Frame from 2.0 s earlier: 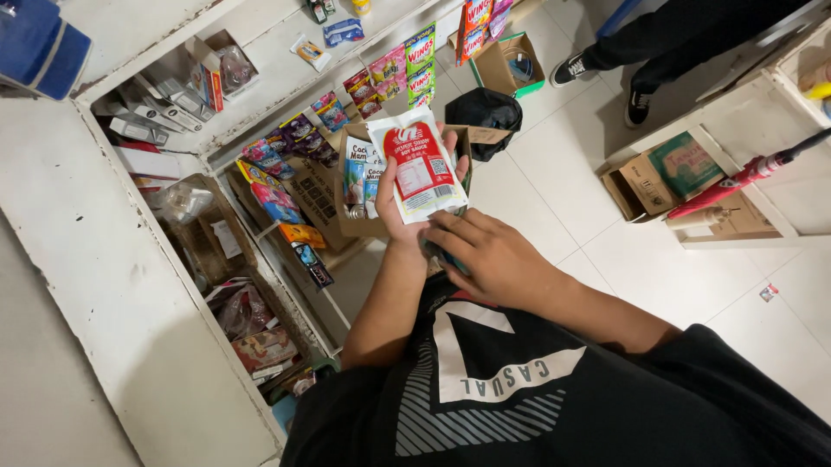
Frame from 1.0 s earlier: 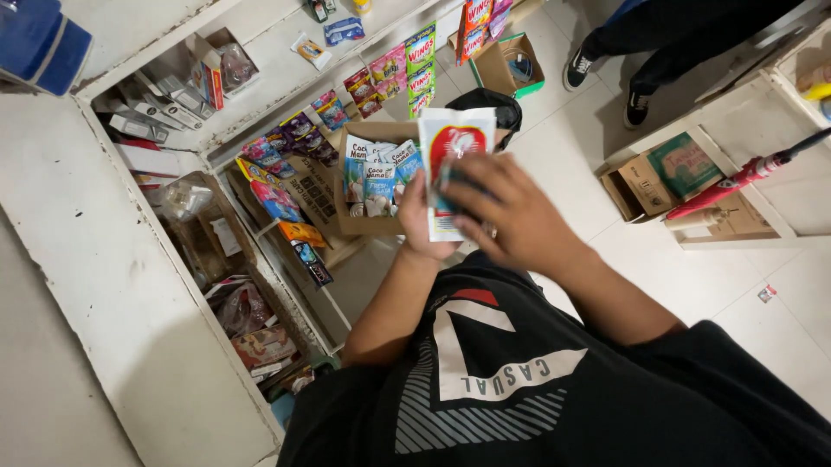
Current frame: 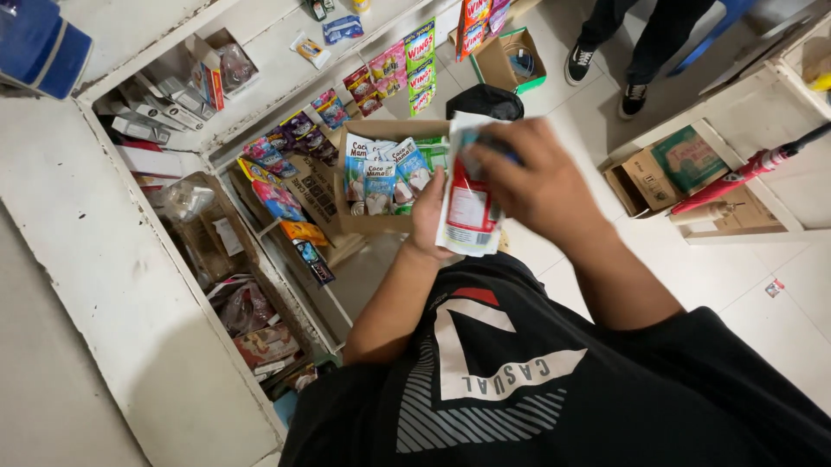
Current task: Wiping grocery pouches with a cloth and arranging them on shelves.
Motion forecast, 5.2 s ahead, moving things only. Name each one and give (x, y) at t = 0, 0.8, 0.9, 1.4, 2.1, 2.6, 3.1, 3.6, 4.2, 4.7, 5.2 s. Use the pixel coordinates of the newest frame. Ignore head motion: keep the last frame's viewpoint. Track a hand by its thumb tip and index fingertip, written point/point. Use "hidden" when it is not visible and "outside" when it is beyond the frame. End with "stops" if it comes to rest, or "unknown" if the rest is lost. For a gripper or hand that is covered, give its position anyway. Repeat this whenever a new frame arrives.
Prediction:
red and white soy sauce pouch: (473, 185) (448, 167) (451, 169) (422, 154) (418, 159) (459, 161) (431, 163) (413, 159) (448, 182) (430, 176) (453, 184)
blue and grey cloth: (486, 150) (449, 237) (474, 191) (455, 233) (444, 231) (440, 146) (511, 117) (469, 212) (512, 149) (474, 203) (494, 196)
left hand: (427, 164)/(476, 155) (388, 149)/(464, 122) (394, 150)/(465, 131) (379, 144)/(434, 110) (381, 150)/(425, 115) (407, 152)/(446, 144) (403, 152)/(437, 127) (385, 145)/(422, 116) (421, 172)/(453, 154) (401, 168)/(426, 149) (425, 177)/(446, 162)
right hand: (482, 167)/(465, 153) (469, 240)/(448, 229) (483, 203)/(467, 192) (463, 239)/(446, 230) (448, 231)/(437, 222) (439, 203)/(431, 166) (492, 157)/(535, 103) (462, 225)/(469, 214) (503, 153)/(509, 146) (465, 214)/(466, 198) (464, 197)/(472, 184)

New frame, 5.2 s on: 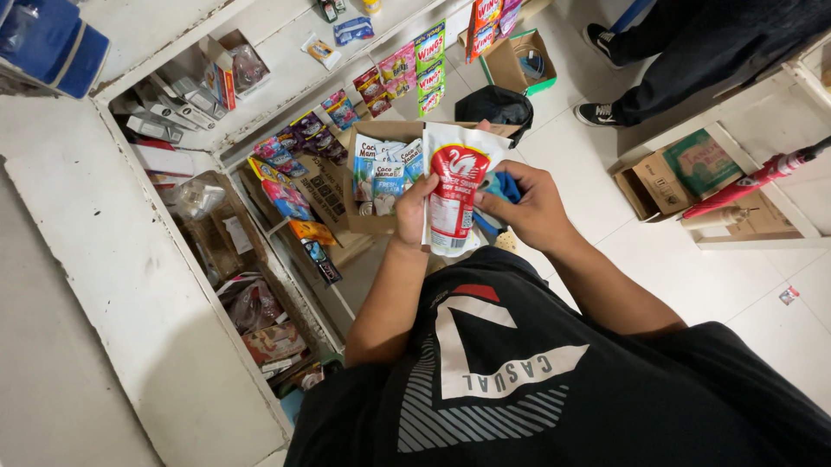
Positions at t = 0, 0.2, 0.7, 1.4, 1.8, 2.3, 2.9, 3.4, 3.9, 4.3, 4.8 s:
red and white soy sauce pouch: (458, 187) (465, 181) (461, 178) (483, 182) (487, 182) (490, 187) (471, 191) (432, 154) (418, 154) (421, 152) (432, 144)
blue and grey cloth: (499, 198) (505, 193) (508, 165) (537, 161) (548, 151) (557, 150) (637, 107) (434, 202) (449, 207) (456, 215) (488, 216)
left hand: (430, 180)/(451, 165) (444, 179)/(464, 162) (469, 197)/(463, 163) (488, 206)/(486, 169) (494, 207)/(493, 170) (491, 214)/(493, 179) (473, 214)/(472, 186) (403, 152)/(427, 157) (417, 155)/(417, 145) (419, 159)/(410, 146) (440, 152)/(421, 133)
right hand: (468, 199)/(477, 187) (483, 186)/(491, 179) (486, 180)/(500, 148) (508, 164)/(529, 153) (524, 157)/(542, 145) (540, 156)/(556, 145) (627, 123)/(646, 112) (445, 238)/(435, 193) (458, 243)/(443, 195) (462, 235)/(449, 200) (495, 246)/(473, 199)

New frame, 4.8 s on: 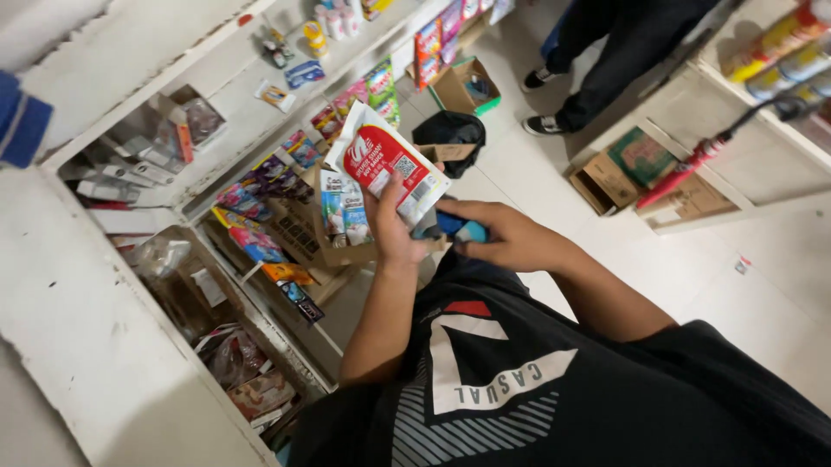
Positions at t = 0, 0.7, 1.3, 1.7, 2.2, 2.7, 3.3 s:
red and white soy sauce pouch: (387, 165) (407, 166) (589, 265) (607, 308) (599, 184) (386, 170) (293, 282)
blue and grey cloth: (451, 227) (500, 218) (720, 287) (710, 322) (568, 190) (409, 206) hidden
left hand: (396, 171)/(375, 155) (410, 178)/(399, 156) (582, 265)/(602, 253) (591, 308)/(622, 304) (567, 193)/(592, 192) (366, 168)/(375, 160) (299, 317)/(295, 304)
right hand: (462, 255)/(433, 213) (522, 239)/(488, 191) (671, 301)/(682, 300) (674, 340)/(675, 334) (523, 227)/(568, 203) (434, 225)/(430, 214) (371, 234)/(364, 233)

